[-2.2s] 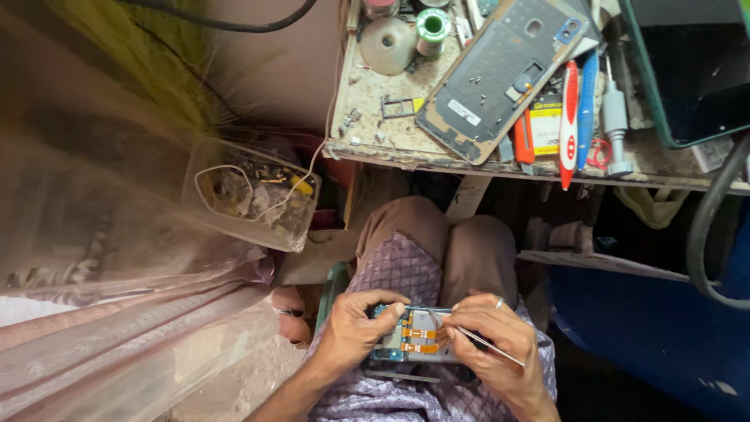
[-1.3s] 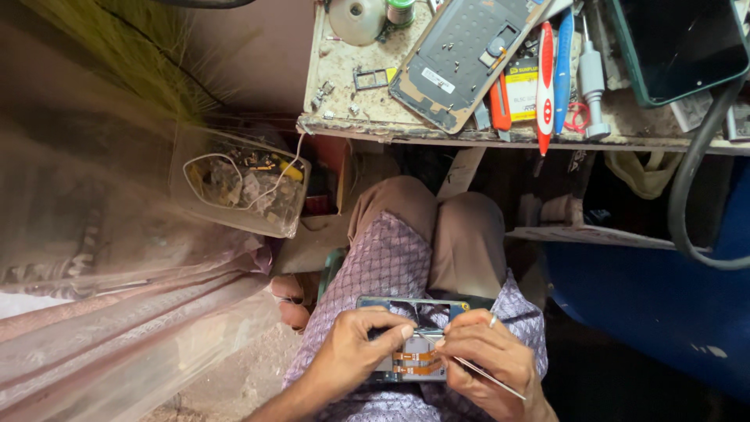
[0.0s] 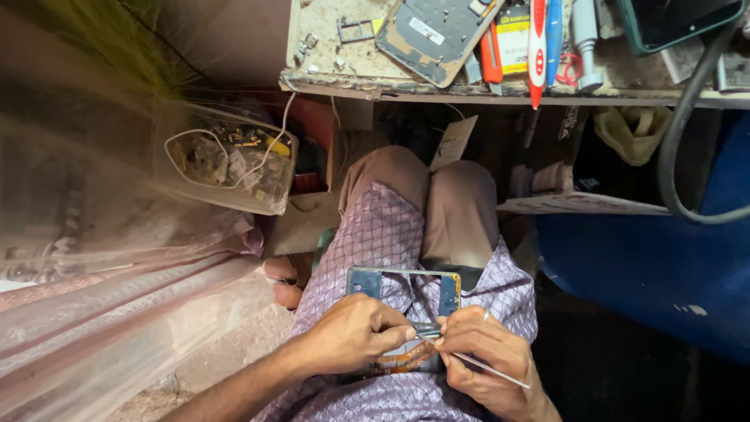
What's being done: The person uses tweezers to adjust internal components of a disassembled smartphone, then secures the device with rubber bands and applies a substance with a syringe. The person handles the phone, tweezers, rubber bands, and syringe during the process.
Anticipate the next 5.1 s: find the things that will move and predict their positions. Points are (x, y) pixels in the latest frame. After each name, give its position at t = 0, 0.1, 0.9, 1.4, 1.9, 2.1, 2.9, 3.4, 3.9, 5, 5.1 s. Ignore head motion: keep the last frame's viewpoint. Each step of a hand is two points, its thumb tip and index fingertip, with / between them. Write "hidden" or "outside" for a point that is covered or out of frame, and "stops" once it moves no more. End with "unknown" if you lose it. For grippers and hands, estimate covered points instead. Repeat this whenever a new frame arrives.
opened smartphone with orange flex cables: (410, 353) (411, 352) (409, 351) (407, 352) (405, 350) (405, 348) (404, 348) (406, 332) (406, 302) (409, 310) (409, 310)
metal tweezers: (484, 366) (492, 366) (501, 358) (494, 363) (490, 361) (487, 358) (489, 356) (547, 337) (520, 300) (508, 311) (508, 312)
left hand: (410, 335)/(407, 336) (410, 334)/(406, 336) (404, 333)/(395, 339) (400, 331)/(402, 335) (416, 331)/(410, 342) (413, 327)/(412, 338) (422, 324)/(423, 334) (424, 304)/(421, 314) (435, 271)/(435, 275) (433, 277)/(433, 277) (435, 277)/(433, 278)
right hand: (444, 354)/(446, 344) (452, 355)/(453, 344) (466, 352)/(464, 339) (457, 342)/(459, 325) (454, 344)/(454, 326) (453, 340)/(457, 317) (453, 340)/(457, 316) (521, 325)/(502, 310) (487, 288)/(484, 281) (472, 295)/(476, 287) (472, 293)/(476, 286)

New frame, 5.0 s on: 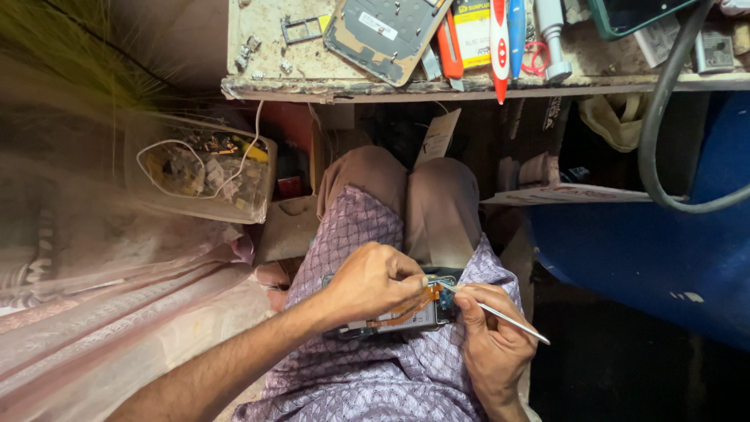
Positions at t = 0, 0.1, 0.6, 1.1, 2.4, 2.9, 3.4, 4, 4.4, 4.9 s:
right hand: (458, 297)/(462, 289) (459, 296)/(462, 288) (462, 296)/(464, 286) (462, 295)/(462, 288) (458, 294)/(461, 287) (457, 294)/(459, 288) (442, 297)/(449, 291) (445, 295)/(452, 290) (450, 294)/(456, 287) (443, 296)/(448, 287)

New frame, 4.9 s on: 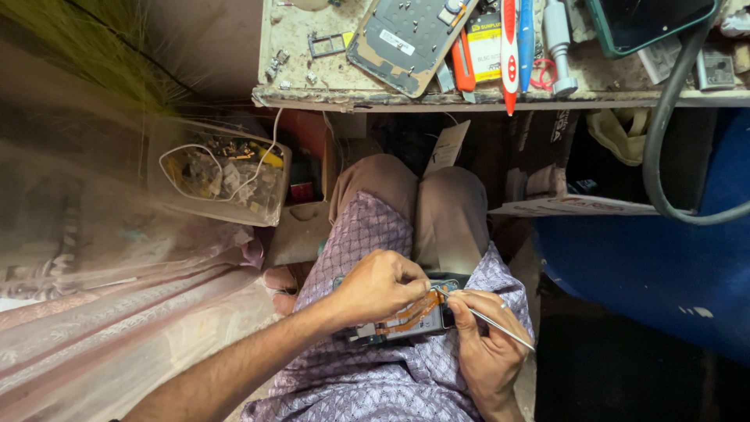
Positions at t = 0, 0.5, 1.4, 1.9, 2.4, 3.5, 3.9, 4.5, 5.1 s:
opened smartphone with orange flex cables: (400, 321) (400, 325) (401, 324) (398, 322) (396, 315) (314, 310) (290, 298) (357, 298) (362, 305)
dark blue phone midframe: (443, 282) (443, 282) (443, 282) (443, 282) hidden (395, 304) (385, 298) (423, 321) (353, 308)
metal tweezers: (489, 320) (496, 310) (499, 308) (499, 313) (498, 313) (434, 270) (392, 270) (445, 289) (380, 284)
left hand: (423, 286)/(425, 286) (425, 287)/(426, 285) (425, 287)/(425, 284) (423, 287)/(426, 286) (412, 282)/(424, 287) (312, 304)/(336, 276) (283, 292)/(310, 262) (354, 292)/(377, 271) (357, 280)/(384, 275)
right hand: (451, 303)/(456, 294) (458, 296)/(467, 288) (460, 295)/(468, 285) (460, 300)/(468, 290) (459, 299)/(470, 288) (424, 293)/(443, 273) (415, 288)/(406, 266) (460, 295)/(453, 278) (394, 288)/(388, 277)

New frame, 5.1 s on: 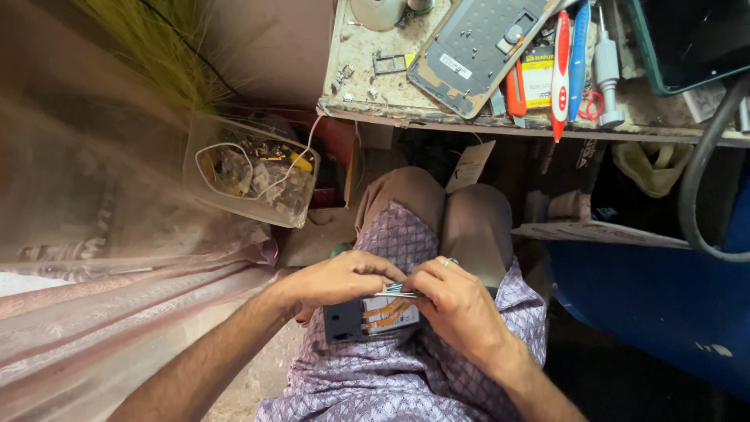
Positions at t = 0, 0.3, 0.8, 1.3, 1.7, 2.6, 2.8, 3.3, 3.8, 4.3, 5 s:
opened smartphone with orange flex cables: (381, 314) (381, 313) (387, 321) (389, 326) (394, 327) (400, 338) (399, 340) (400, 337) (384, 336) (395, 339) (406, 339)
dark blue phone midframe: (375, 316) (375, 317) (385, 323) (389, 327) (394, 328) (400, 340) (399, 341) (400, 338) (384, 338) (395, 340) (406, 341)
metal tweezers: (401, 294) (401, 286) (443, 286) (446, 304) (450, 302) (433, 331) (430, 335) (423, 341) (426, 348) (420, 357) (436, 349)
left hand: (377, 289)/(402, 286) (376, 295)/(402, 286) (375, 310)/(402, 294) (389, 317)/(396, 311) (379, 327)/(399, 311) (384, 345)/(387, 334) (384, 356)/(386, 339) (379, 363)/(389, 328) (334, 357)/(358, 328) (376, 353)/(387, 328) (392, 355)/(398, 334)
right hand: (414, 299)/(410, 289) (408, 292)/(408, 283) (433, 305)/(427, 298) (432, 322)/(430, 318) (426, 328)/(427, 320) (416, 343)/(419, 331) (413, 347)/(416, 335) (410, 350)/(410, 331) (406, 347)/(410, 331) (402, 345)/(408, 332) (414, 351)/(414, 334)

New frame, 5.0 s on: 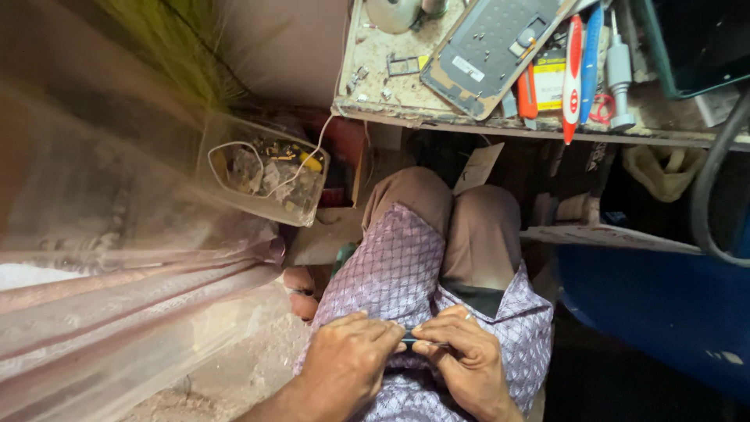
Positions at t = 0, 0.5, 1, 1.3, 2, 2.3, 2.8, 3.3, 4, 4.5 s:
opened smartphone with orange flex cables: (409, 338) (405, 334) (406, 338) (403, 328) (395, 309) (393, 285) (390, 270) (415, 343) (406, 335) (416, 316)
dark blue phone midframe: (409, 339) (405, 338) (406, 340) (406, 327) (395, 309) (393, 285) (390, 270) (424, 352) (417, 328) (417, 311)
metal tweezers: (438, 348) (444, 347) (451, 340) (457, 329) (459, 300) (454, 303) (463, 310) (455, 332) (480, 318) (482, 310)
left hand: (395, 353)/(400, 332) (384, 352)/(390, 328) (392, 346)/(392, 329) (403, 312)/(412, 318) (362, 251)/(387, 259) (350, 226)/(381, 232) (328, 227)/(356, 228) (424, 336)/(415, 322) (424, 291)/(430, 294) (411, 268)/(417, 270)
right hand: (416, 349)/(417, 333) (422, 352)/(421, 332) (422, 346)/(424, 329) (422, 338)/(428, 324) (421, 314)/(419, 314) (418, 317)/(417, 319) (433, 324)/(432, 325) (448, 352)/(453, 345) (445, 339)/(442, 322) (445, 326)/(440, 306)

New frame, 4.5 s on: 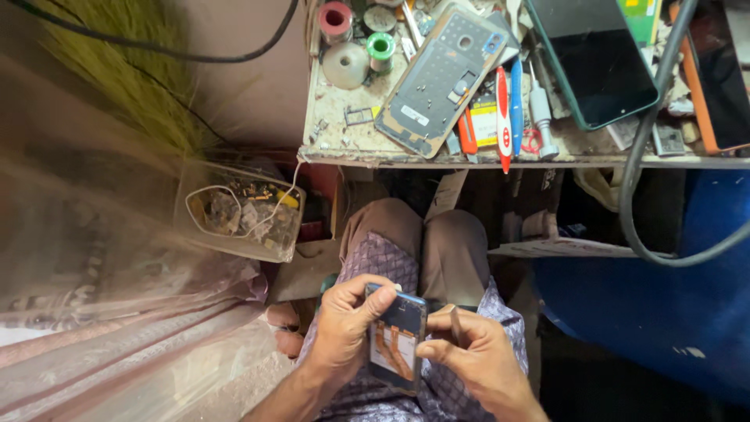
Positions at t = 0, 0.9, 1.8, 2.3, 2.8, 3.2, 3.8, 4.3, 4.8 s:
opened smartphone with orange flex cables: (395, 338) (396, 324) (393, 324) (406, 315) (424, 316) (408, 322) (407, 316) (399, 319) (424, 317)
dark blue phone midframe: (396, 333) (394, 323) (393, 325) (406, 319) (424, 319) (408, 323) (407, 319) (399, 322) (424, 323)
metal tweezers: (456, 326) (435, 339) (403, 337) (415, 329) (472, 329) (415, 334) (408, 334) (403, 336) (444, 336)
left hand: (386, 293)/(393, 293) (406, 331)/(405, 318) (392, 327)/(398, 314) (394, 322)/(396, 310) (401, 331)/(399, 311) (400, 327)/(400, 316) (395, 330)/(400, 313) (383, 331)/(391, 312) (387, 332)/(391, 313)
right hand: (422, 345)/(417, 326) (418, 343)/(423, 329) (404, 330)/(407, 312) (420, 330)/(422, 307) (462, 331)/(462, 316) (423, 335)/(420, 314) (411, 333)/(410, 317) (406, 333)/(408, 314) (465, 332)/(478, 306)

